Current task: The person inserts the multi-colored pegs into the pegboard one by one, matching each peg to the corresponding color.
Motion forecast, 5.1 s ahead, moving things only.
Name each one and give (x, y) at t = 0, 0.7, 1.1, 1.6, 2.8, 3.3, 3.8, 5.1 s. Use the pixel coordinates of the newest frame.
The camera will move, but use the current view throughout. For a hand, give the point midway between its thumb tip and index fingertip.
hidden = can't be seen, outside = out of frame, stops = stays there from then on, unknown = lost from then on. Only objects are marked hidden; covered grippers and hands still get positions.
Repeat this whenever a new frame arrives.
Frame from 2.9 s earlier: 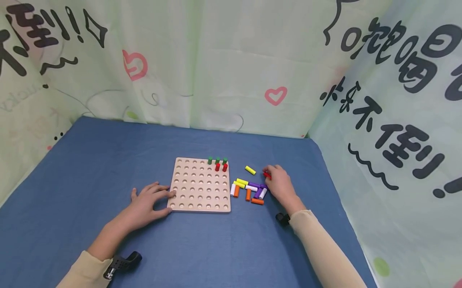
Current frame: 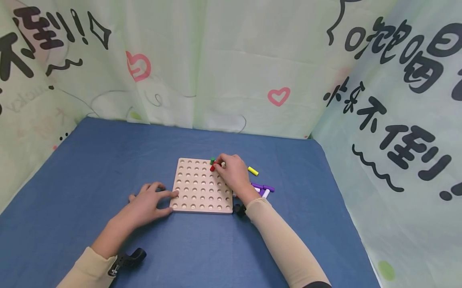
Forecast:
purple peg: (256, 186) (256, 186) hidden hidden (255, 185) (250, 180) (240, 177) (227, 175)
right hand: (222, 165) (221, 167) (233, 169) (254, 178) (258, 186) (252, 181) (242, 178) (235, 175)

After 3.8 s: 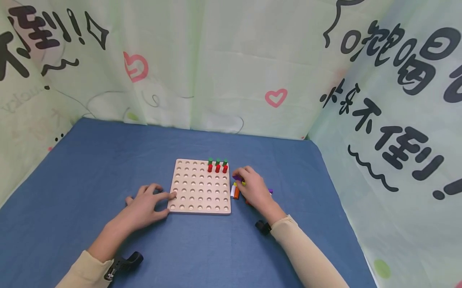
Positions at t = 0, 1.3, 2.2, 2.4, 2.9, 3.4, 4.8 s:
purple peg: (238, 178) (225, 176) stops
purple peg: (271, 191) (271, 191) hidden hidden (265, 190) (266, 190) (247, 177)
right hand: (240, 179) (233, 176) (251, 181) (262, 183) (273, 189) (269, 190) (249, 178)

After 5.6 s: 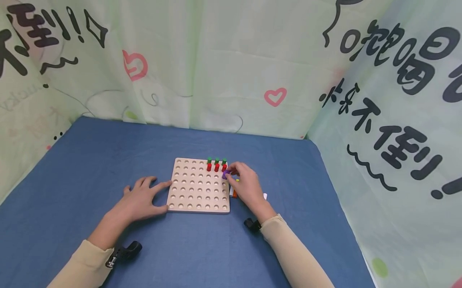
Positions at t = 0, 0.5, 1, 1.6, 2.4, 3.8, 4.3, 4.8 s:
purple peg: (227, 172) (218, 174) stops
right hand: (233, 172) (228, 172) (226, 173) (226, 173) (239, 176) (263, 193) (262, 192) (257, 186)

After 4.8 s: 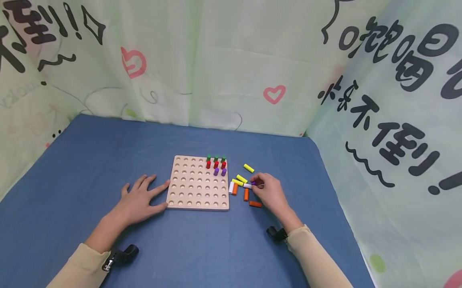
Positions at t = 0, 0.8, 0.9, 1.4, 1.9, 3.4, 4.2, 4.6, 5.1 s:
purple peg: (255, 183) (225, 177) (223, 176) (212, 171) stops
right hand: (256, 183) (234, 172) (231, 172) (222, 168) (218, 169) (242, 179) (252, 187) (250, 187) (246, 185)

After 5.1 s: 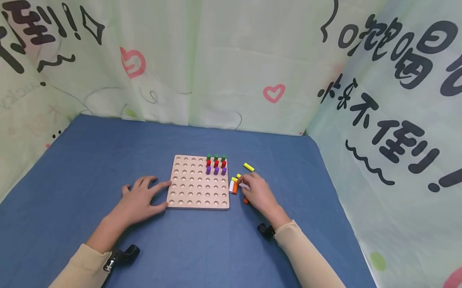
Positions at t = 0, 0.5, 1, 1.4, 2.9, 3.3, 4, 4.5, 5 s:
white peg: (244, 186) (234, 178) (226, 177) stops
white peg: (231, 186) (231, 186) (231, 186) (231, 186) (230, 188) (230, 187) (228, 179) (221, 175) (217, 177)
right hand: (246, 185) (239, 177) (234, 174) (233, 176) (237, 186) (236, 187) (235, 179) (229, 173) (227, 173)

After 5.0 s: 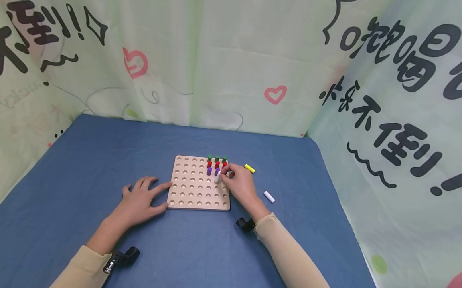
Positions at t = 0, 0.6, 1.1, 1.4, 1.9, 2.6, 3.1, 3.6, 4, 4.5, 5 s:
white peg: (269, 197) (269, 197) (269, 197) (269, 197) (270, 198) (272, 199) (270, 195) (256, 189) (241, 181) (221, 177) (212, 177)
right hand: (228, 174) (227, 176) (228, 177) (232, 178) (253, 184) (274, 196) (272, 196) (260, 188) (245, 181) (227, 175) (221, 174)

